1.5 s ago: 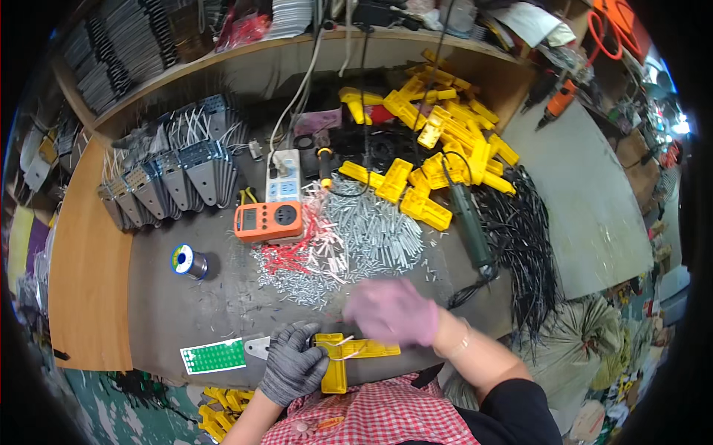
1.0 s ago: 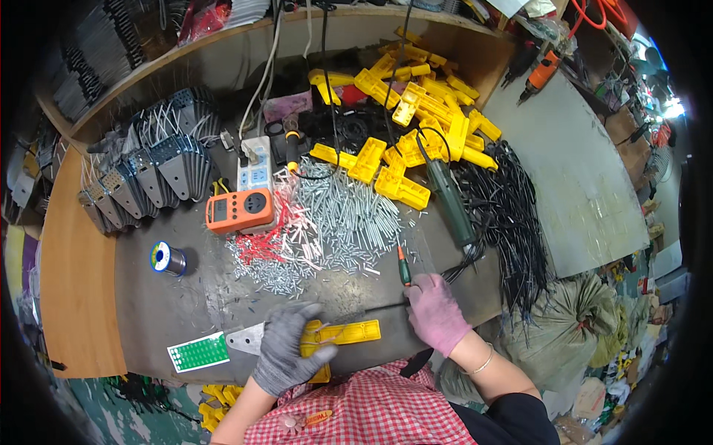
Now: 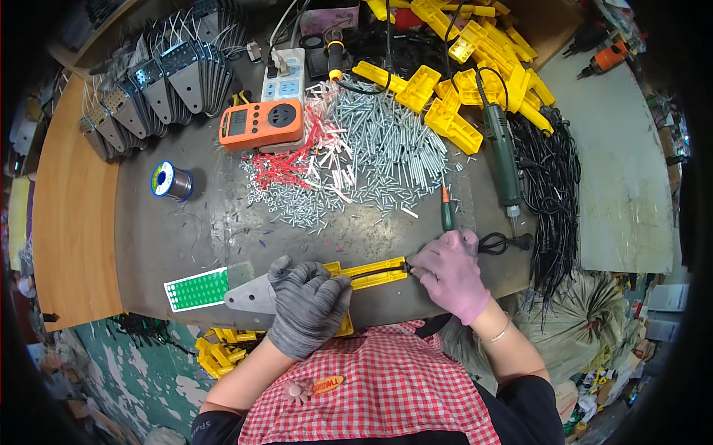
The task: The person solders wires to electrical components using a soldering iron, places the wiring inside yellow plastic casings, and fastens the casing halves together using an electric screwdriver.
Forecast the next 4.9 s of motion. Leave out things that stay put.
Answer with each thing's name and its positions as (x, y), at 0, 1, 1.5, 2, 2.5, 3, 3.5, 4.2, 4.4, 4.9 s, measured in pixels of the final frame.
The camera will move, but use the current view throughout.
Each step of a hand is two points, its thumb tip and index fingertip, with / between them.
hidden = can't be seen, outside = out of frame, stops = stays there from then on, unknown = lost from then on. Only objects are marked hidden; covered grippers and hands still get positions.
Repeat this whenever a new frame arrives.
yellow casing lower half: (348, 278) (334, 282) (343, 278) (334, 276) (337, 280) (338, 280) (326, 298) hidden hidden hidden
yellow casing upper half: hidden hidden hidden hidden (558, 21) (470, 235) (340, 291) (377, 274) (383, 268) (384, 267)
gray metal heating plate: (252, 296) (270, 296) (267, 291) (273, 280) (262, 293) (266, 291) (239, 298) (264, 294) (262, 283) (257, 294)
black power cord: (490, 244) (468, 242) (481, 240) (481, 240) (481, 240) (397, 268) (465, 247) (483, 239) (479, 240) (477, 239)
yellow casing half: (466, 42) (466, 42) (477, 41) (415, 16) stops
left hand: (347, 293)/(348, 283) (341, 328)/(344, 314) (344, 317)/(341, 309) (333, 314)/(333, 305) (338, 321)/(338, 311) (341, 320)/(343, 307) (325, 300)/(307, 263) (368, 294)/(370, 258) (368, 286)/(371, 253) (375, 284)/(370, 248)
right hand: (419, 271)/(415, 266) (368, 286)/(374, 280) (487, 47)/(496, 37) (509, 58)/(518, 62) (545, 53)/(549, 55) (420, 260)/(424, 231) (365, 291)/(364, 266) (413, 255)/(403, 249) (425, 268)/(411, 257) (396, 227)/(394, 221)

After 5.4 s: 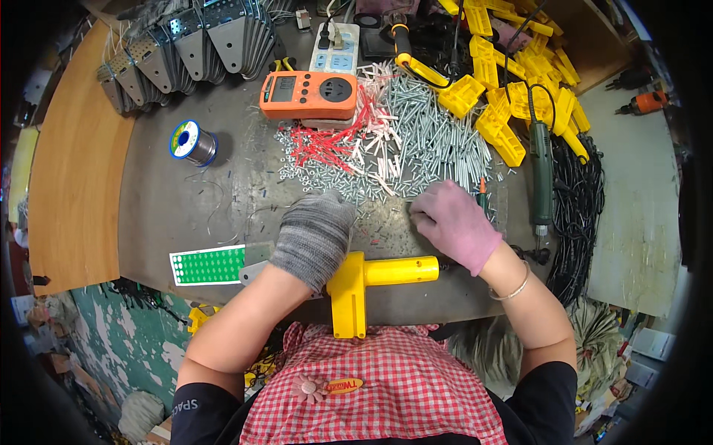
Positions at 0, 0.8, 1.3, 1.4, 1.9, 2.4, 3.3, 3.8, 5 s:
yellow casing upper half: (355, 281) (352, 283) (351, 283) (352, 282) (352, 282) (353, 296) (349, 274) (351, 285) (359, 272)
gray metal heating plate: (253, 274) (277, 267) (273, 264) (252, 269) (252, 269) (252, 269) (250, 269) (249, 269) (250, 263)
left hand: (347, 222)/(338, 221) (326, 303)/(328, 288) (341, 308)/(338, 290) (352, 242)/(348, 228) (373, 226)/(369, 217) (409, 276)/(410, 255) (403, 168)/(383, 157) (381, 250)/(395, 237) (387, 284)/(390, 244)
right hand: (418, 219)/(423, 214) (358, 261)/(357, 252) (379, 312)/(381, 302) (395, 228)/(393, 222) (426, 230)/(426, 219) (421, 288)/(420, 281) (447, 182)/(452, 182) (390, 289)/(395, 278) (410, 235)/(413, 234)

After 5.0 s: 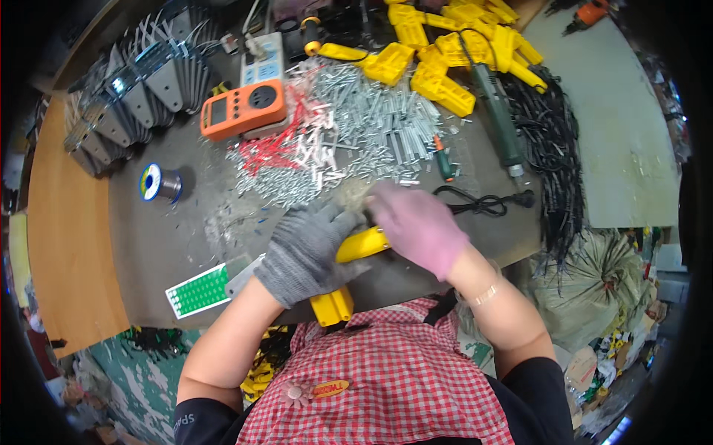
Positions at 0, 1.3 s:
yellow casing upper half: (344, 263) (353, 226)
dark green electric screwdriver: (498, 117) (460, 136)
left hand: (366, 265)/(358, 225) (363, 248)/(362, 211)
right hand: (378, 212)/(382, 210) (444, 150)/(476, 110)

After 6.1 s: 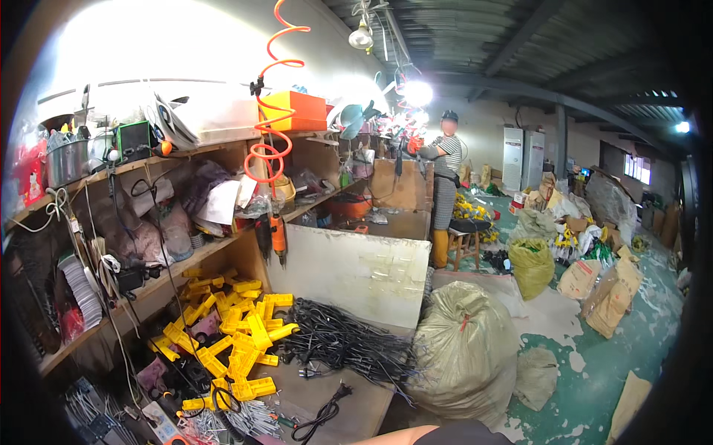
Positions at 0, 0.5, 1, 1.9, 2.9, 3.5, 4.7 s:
dark green electric screwdriver: (247, 439) (332, 320) (359, 338) (300, 435) hidden (311, 411) (442, 210)
right hand: outside (291, 361)/(289, 351) (345, 363)/(328, 343) outside/(291, 429) outside (297, 442)/(292, 424) (421, 203)/(408, 187)

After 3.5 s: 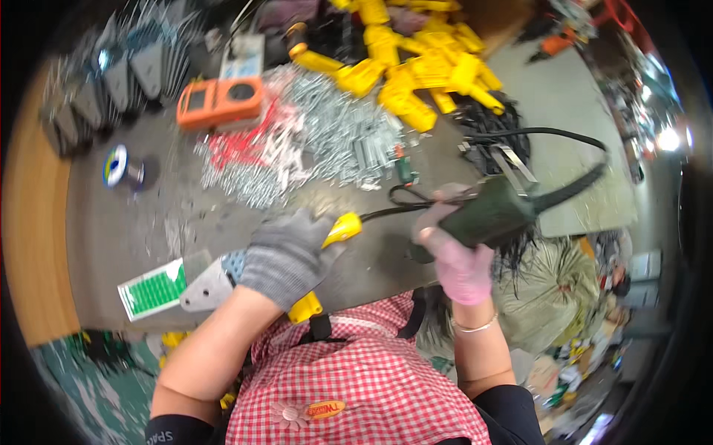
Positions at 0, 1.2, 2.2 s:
yellow casing upper half: (330, 245) (319, 231) (342, 247)
gray metal heating plate: (214, 283) hidden (216, 297)
dark green electric screwdriver: (486, 216) hidden (433, 250)
left hand: (342, 250)/(329, 222) (326, 254)/(314, 215) (342, 263)/(330, 240)

